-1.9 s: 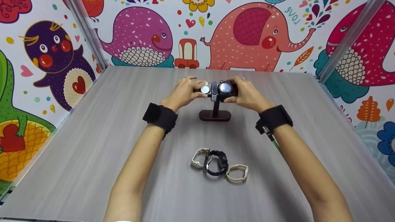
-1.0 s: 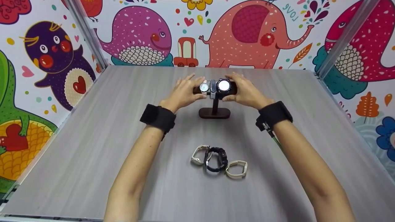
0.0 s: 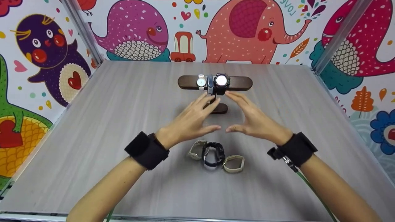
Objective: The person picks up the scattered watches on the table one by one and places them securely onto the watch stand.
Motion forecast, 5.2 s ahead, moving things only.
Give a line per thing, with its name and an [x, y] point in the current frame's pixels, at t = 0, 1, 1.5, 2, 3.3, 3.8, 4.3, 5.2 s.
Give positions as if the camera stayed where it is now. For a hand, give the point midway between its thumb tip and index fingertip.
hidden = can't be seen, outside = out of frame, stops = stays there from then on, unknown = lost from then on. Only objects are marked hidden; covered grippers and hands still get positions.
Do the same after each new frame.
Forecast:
black sports watch: [214, 154] [215, 154] [216, 154] [215, 147] [223, 130] [221, 132] [218, 131] [179, 107]
left hand: [219, 117] [216, 159] [216, 158] [215, 149] [218, 137] [219, 136] [218, 133] [179, 110]
right hand: [226, 115] [218, 157] [217, 156] [218, 148] [221, 133] [222, 136] [220, 134] [241, 100]

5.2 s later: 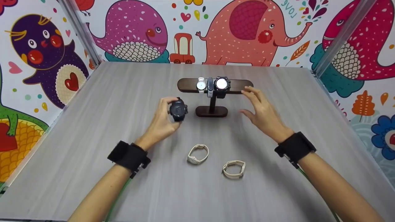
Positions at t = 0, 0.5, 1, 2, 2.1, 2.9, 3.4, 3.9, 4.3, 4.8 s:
black sports watch: [178, 110] [171, 93] [173, 86] [185, 85] stops
left hand: [179, 113] [172, 97] [175, 90] [186, 91] [187, 90] [188, 87] [184, 91] [198, 121] [194, 147] [191, 162]
right hand: [241, 104] [242, 91] [243, 90] [242, 89] [243, 89] [242, 90] [240, 94] [217, 119] [201, 145] [196, 160]

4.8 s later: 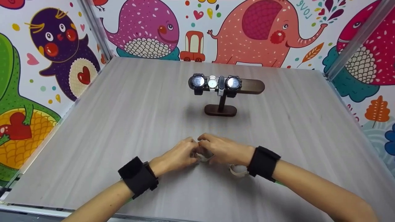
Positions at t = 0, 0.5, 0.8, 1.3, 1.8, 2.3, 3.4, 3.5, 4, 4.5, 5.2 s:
off-white strap watch: [203, 155] [201, 156] [202, 152] [212, 133] [222, 124] [238, 110] [242, 117] [243, 117] [242, 116] [253, 108] [271, 87]
left hand: [198, 159] [198, 160] [201, 154] [211, 135] [225, 123] [236, 118] [241, 120] [240, 120] [240, 118] [220, 105] [196, 89]
right hand: [204, 158] [206, 159] [205, 156] [211, 139] [222, 129] [236, 117] [239, 122] [240, 122] [241, 121] [252, 112] [270, 91]

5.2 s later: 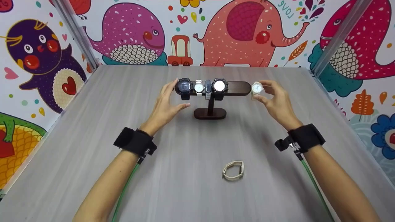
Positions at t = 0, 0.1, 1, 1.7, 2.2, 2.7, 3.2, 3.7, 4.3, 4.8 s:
off-white strap watch: [257, 88] [255, 86] [245, 87] [238, 87] [232, 88] stops
left hand: [183, 94] [183, 93] [184, 92] [184, 93] [184, 93] [186, 96] [213, 116] [233, 149] [234, 166] [234, 171]
right hand: [256, 92] [254, 91] [243, 91] [236, 91] [230, 92] [235, 92] [248, 117] [248, 148] [242, 169] [240, 173]

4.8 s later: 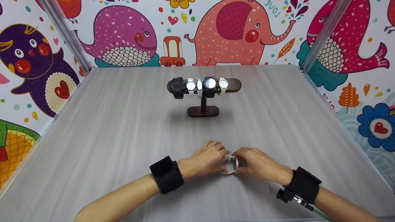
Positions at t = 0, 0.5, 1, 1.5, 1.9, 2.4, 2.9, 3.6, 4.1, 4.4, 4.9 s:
cream strap watch: [230, 165] [231, 162] [230, 151] [230, 141] [228, 139] [225, 139] [227, 130] [248, 104] [251, 91] [248, 84] [242, 82]
left hand: [228, 165] [232, 166] [229, 155] [226, 145] [227, 143] [226, 142] [214, 134] [174, 104] [173, 95] [174, 93] [176, 92]
right hand: [234, 167] [234, 164] [232, 155] [230, 145] [227, 144] [224, 142] [226, 133] [248, 106] [251, 92] [248, 87] [240, 84]

